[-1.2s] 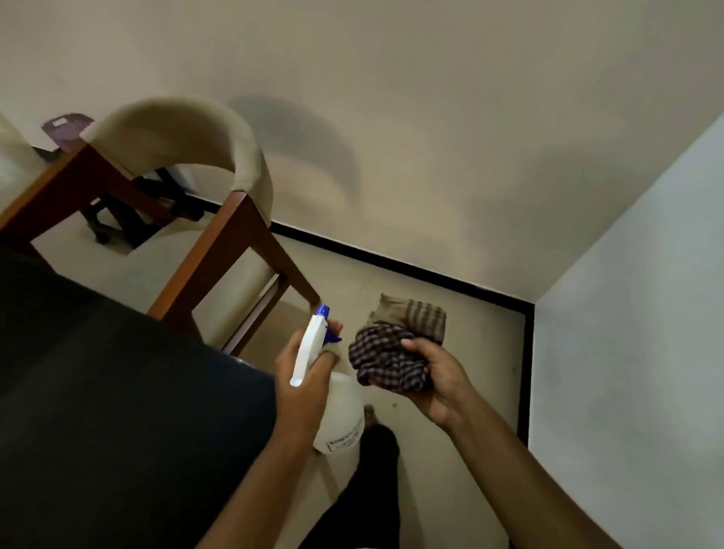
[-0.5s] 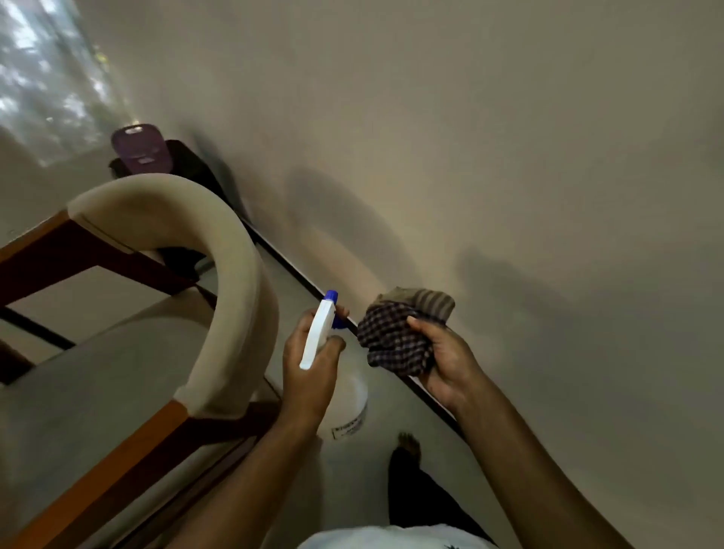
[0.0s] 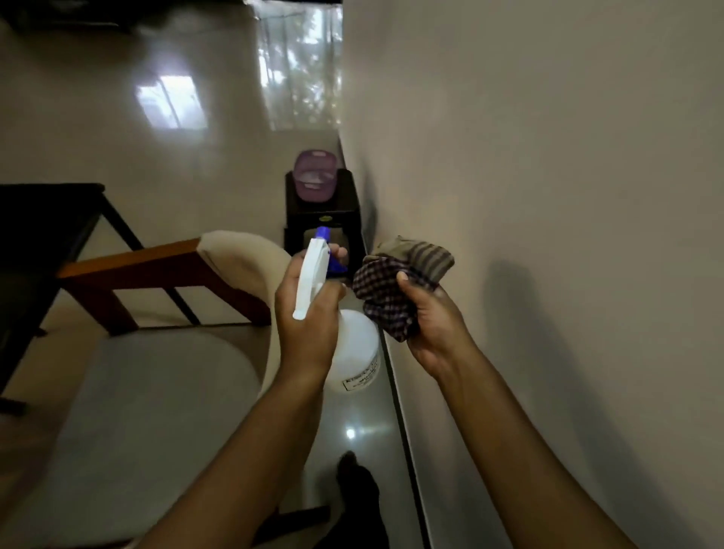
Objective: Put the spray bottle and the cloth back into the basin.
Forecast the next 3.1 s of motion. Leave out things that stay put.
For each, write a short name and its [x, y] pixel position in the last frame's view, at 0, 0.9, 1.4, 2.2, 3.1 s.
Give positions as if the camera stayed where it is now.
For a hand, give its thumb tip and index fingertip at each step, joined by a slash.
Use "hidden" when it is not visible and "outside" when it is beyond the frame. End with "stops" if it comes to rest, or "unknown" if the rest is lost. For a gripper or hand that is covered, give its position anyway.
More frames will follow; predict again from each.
white spray bottle with blue nozzle: [339, 323] [180, 97] [207, 73] [258, 56] [312, 133]
checkered cloth: [399, 283] [215, 125] [242, 108] [287, 130] [300, 141]
left hand: [337, 284]/[339, 246] [170, 105]/[155, 78] [204, 87]/[200, 72] [274, 76]/[282, 71] [314, 150]/[329, 152]
right hand: [400, 279]/[392, 269] [213, 111]/[205, 113] [240, 94]/[237, 101] [285, 122]/[293, 130] [302, 137]/[314, 136]

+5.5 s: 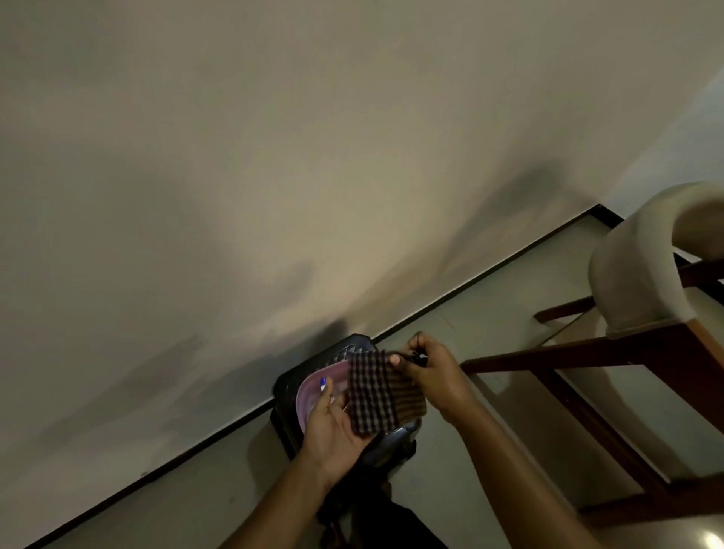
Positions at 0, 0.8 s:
checkered cloth: [384, 392] [367, 389]
left hand: [340, 382]/[368, 387] [351, 444]/[361, 438]
right hand: [389, 359]/[400, 360] [397, 380]/[396, 381]

